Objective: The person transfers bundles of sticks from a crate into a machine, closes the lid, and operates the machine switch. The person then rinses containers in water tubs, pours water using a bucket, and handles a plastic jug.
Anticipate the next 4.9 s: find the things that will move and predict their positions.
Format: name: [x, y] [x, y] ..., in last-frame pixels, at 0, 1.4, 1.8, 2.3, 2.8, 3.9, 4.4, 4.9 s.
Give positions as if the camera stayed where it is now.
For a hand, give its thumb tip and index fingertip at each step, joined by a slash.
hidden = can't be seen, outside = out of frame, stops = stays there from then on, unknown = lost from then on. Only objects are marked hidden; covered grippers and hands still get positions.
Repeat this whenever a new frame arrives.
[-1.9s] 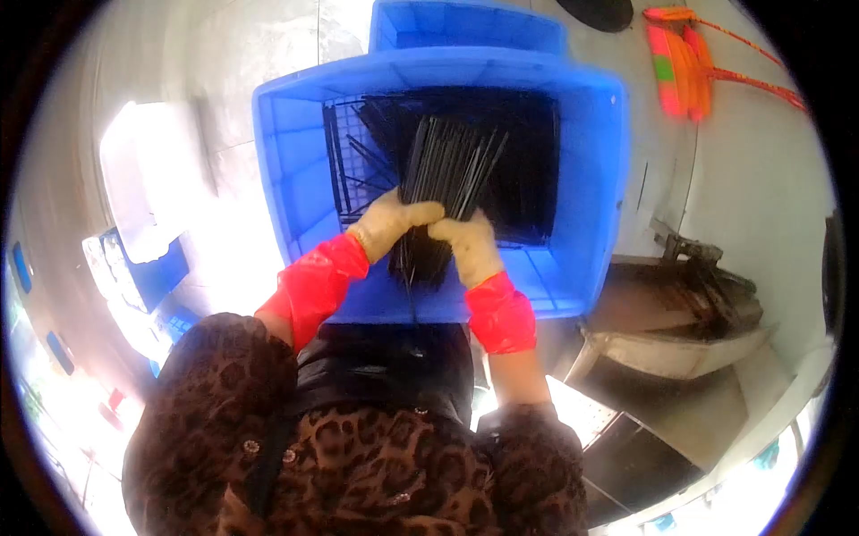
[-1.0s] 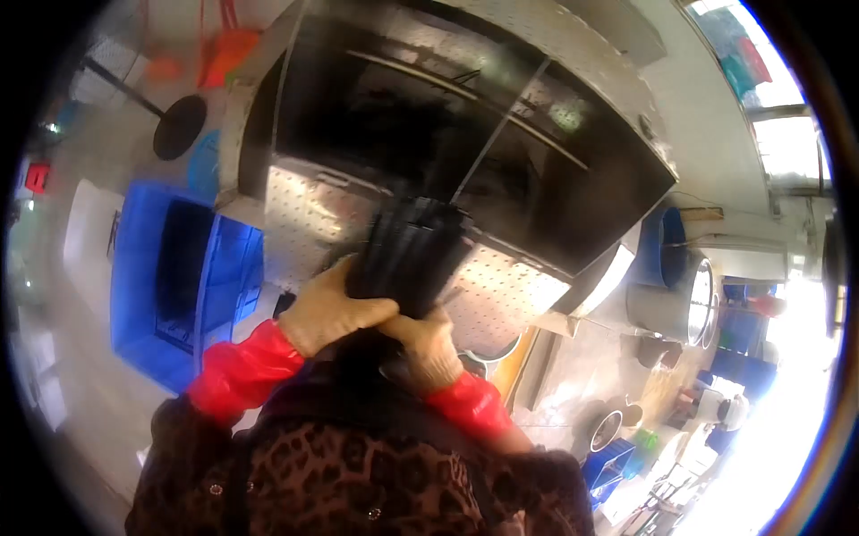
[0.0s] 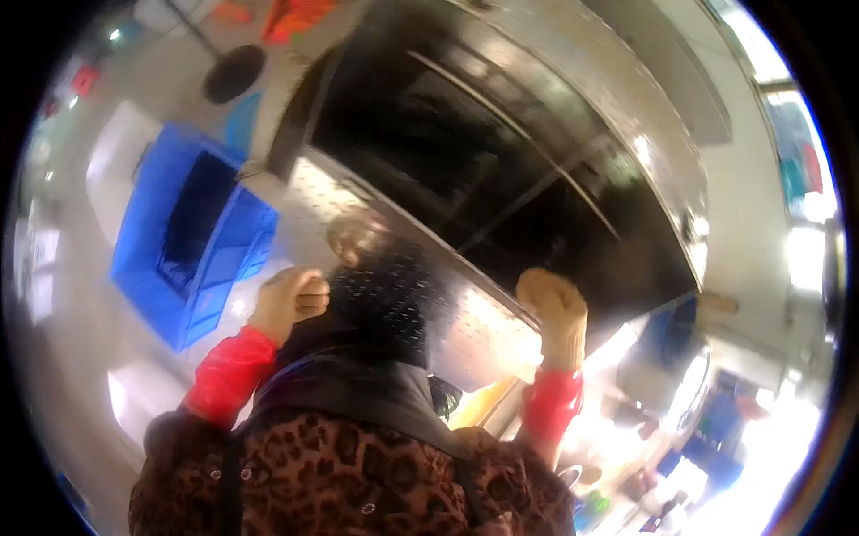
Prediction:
bundle of black chopsticks: [199, 221] [232, 258] [216, 265] [189, 267] [194, 254] hidden hidden hidden
perforated metal machine lid: [403, 288] [403, 288] [403, 288] [403, 288] [403, 288] [403, 288] [502, 343] [602, 379]
left hand: [305, 277]/[303, 292] [247, 273]/[253, 288] [241, 261]/[251, 263] [228, 269]/[239, 264] [235, 268]/[245, 256] [389, 321]/[392, 314] [294, 341]/[289, 323] [413, 341]/[404, 314]
right hand: [546, 294]/[537, 286] [267, 247]/[284, 227] [248, 276]/[256, 271] [237, 285]/[233, 280] [249, 307]/[254, 275] [567, 366]/[561, 359] [463, 379]/[456, 371] [582, 444]/[584, 438]

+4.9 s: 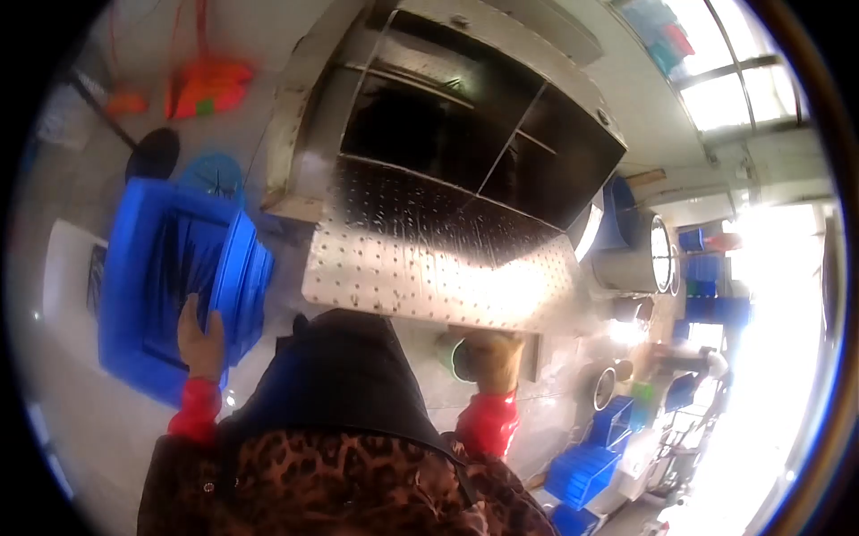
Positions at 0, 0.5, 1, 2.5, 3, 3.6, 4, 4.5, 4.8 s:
perforated metal machine lid: [440, 257] [507, 151] [524, 160] [512, 169] [500, 185] [497, 165] stops
left hand: [215, 325]/[194, 304] [589, 236]/[607, 222] [671, 162]/[665, 150] [615, 117]/[610, 105] [617, 150]/[610, 139] [561, 56]/[530, 46] [574, 57]/[541, 48] [536, 57]/[515, 48] unknown
right hand: [474, 344]/[468, 336] [609, 204]/[607, 193] [668, 168]/[660, 166] [638, 117]/[635, 123] [637, 132]/[635, 129] [632, 118]/[630, 112] [647, 124]/[645, 117] [628, 125]/[627, 118] unknown

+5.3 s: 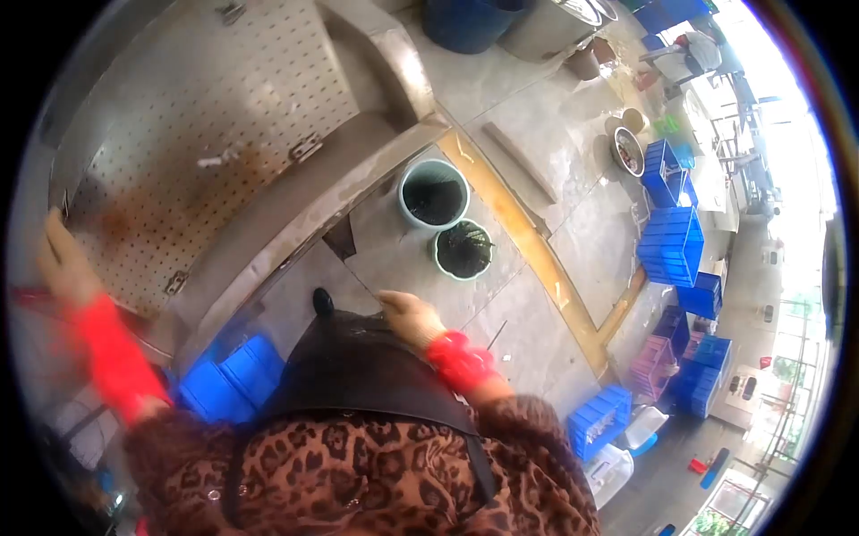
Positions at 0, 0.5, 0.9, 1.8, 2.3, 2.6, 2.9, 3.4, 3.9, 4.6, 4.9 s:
light blue plastic basket: [434, 194] [434, 194] [434, 194] [434, 204] [429, 156] [374, 130] [374, 108] stops
light green plastic basket: [463, 251] [463, 251] [463, 251] [459, 261] [450, 210] [427, 172] [417, 149] stops
left hand: [53, 230]/[52, 219] [382, 272]/[387, 283] [423, 201]/[419, 207] [441, 220]/[441, 215] [425, 165]/[426, 158] [409, 144]/[398, 147] [448, 153]/[442, 154] [431, 258]/[434, 261] [479, 282]/[478, 288] [515, 95]/[511, 98] [492, 102]/[492, 107]
right hand: [385, 312]/[381, 299] [503, 291]/[496, 289] [498, 259]/[500, 258] [469, 275]/[473, 270] [475, 217]/[471, 215] [459, 183]/[455, 185] [459, 194]/[456, 195] [589, 285]/[587, 290] [587, 216]/[580, 214] [583, 173]/[579, 174] [547, 138]/[543, 140]

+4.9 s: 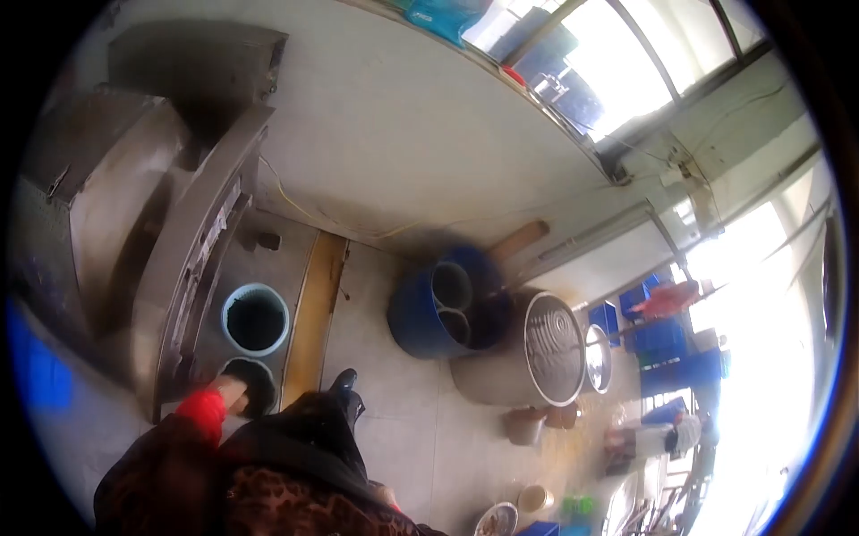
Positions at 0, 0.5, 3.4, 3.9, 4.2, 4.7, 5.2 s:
light blue plastic basket: [451, 285] [451, 285] [451, 285] [451, 285] [451, 285] [451, 285] [464, 313]
left hand: [239, 433]/[237, 437] [280, 361]/[285, 367] [404, 291]/[395, 293] [486, 295]/[482, 301] [476, 302]/[472, 308] [438, 322]/[431, 326] [432, 324]/[428, 325]
right hand: [355, 496]/[354, 494] [419, 331]/[422, 325] [475, 360]/[472, 362] [508, 367]/[502, 370] [499, 347]/[496, 354] [467, 348]/[468, 351] [463, 350]/[464, 353]

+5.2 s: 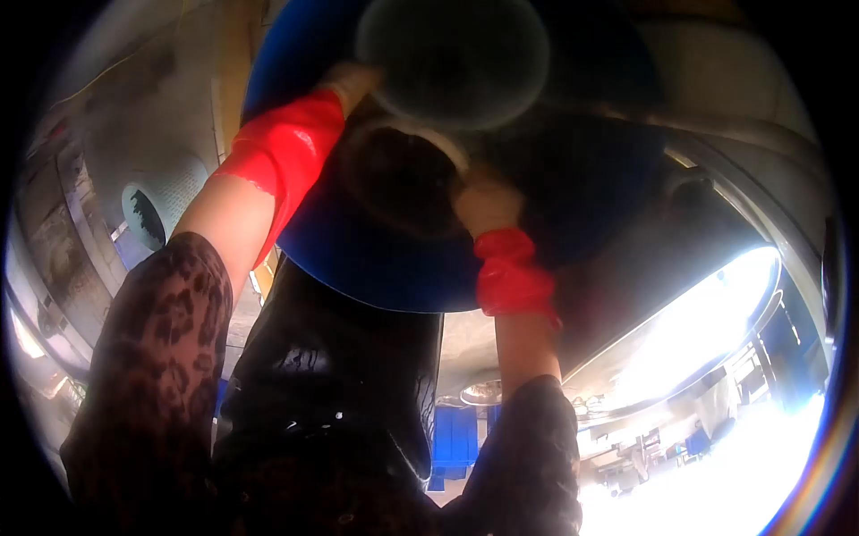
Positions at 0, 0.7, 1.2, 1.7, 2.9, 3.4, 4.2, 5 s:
light blue plastic basket: [454, 56] [479, 75] [488, 81] [486, 52] [524, 111] [501, 69] [330, 39] [245, 96]
cream plastic basket: [407, 174] [392, 191] [370, 186] [362, 153] [363, 178] [367, 174] [411, 232] [413, 197]
left hand: [377, 90]/[375, 87] [417, 92]/[408, 96] [434, 80]/[413, 83] [441, 51]/[401, 50] [535, 129]/[497, 109] [470, 82]/[439, 70] [108, 320]/[145, 285] [133, 386]/[151, 362]
right hand: [459, 188]/[472, 186] [425, 199]/[436, 201] [400, 244]/[420, 242] [399, 216]/[422, 214] [412, 269]/[436, 261] [405, 298]/[451, 283] [488, 431]/[524, 382] [426, 402]/[460, 342]

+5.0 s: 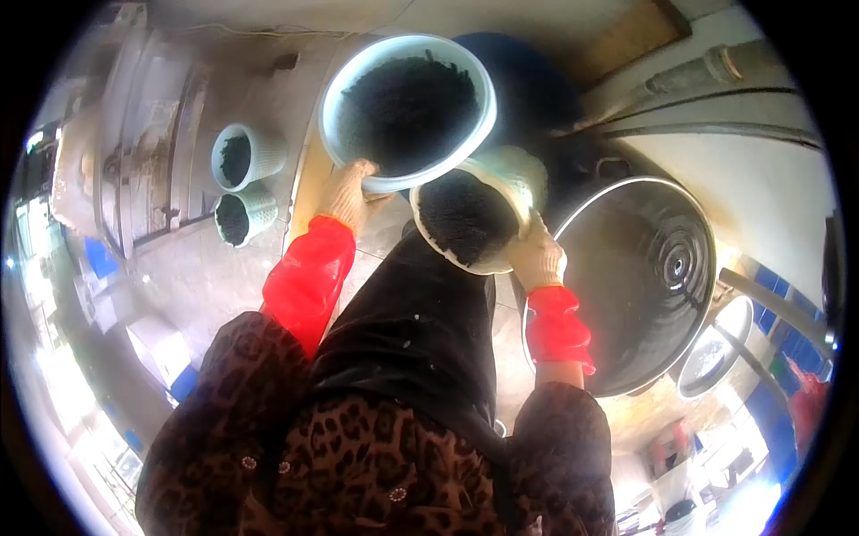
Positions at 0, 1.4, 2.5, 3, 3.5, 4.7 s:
light blue plastic basket: [408, 113] [331, 365] [371, 363] [356, 344] [356, 344] hidden
cream plastic basket: [474, 214] [504, 207] [380, 334] [357, 294] stops
left hand: [366, 170]/[373, 175] [322, 429]/[321, 428] [328, 408]/[337, 405] [326, 439]/[331, 434] [382, 471]/[386, 470] [631, 263]/[628, 266]
right hand: [521, 241]/[534, 220] [491, 293]/[511, 283] [324, 383]/[336, 379] [359, 357]/[365, 353] [553, 442]/[569, 419] [666, 296]/[668, 290]

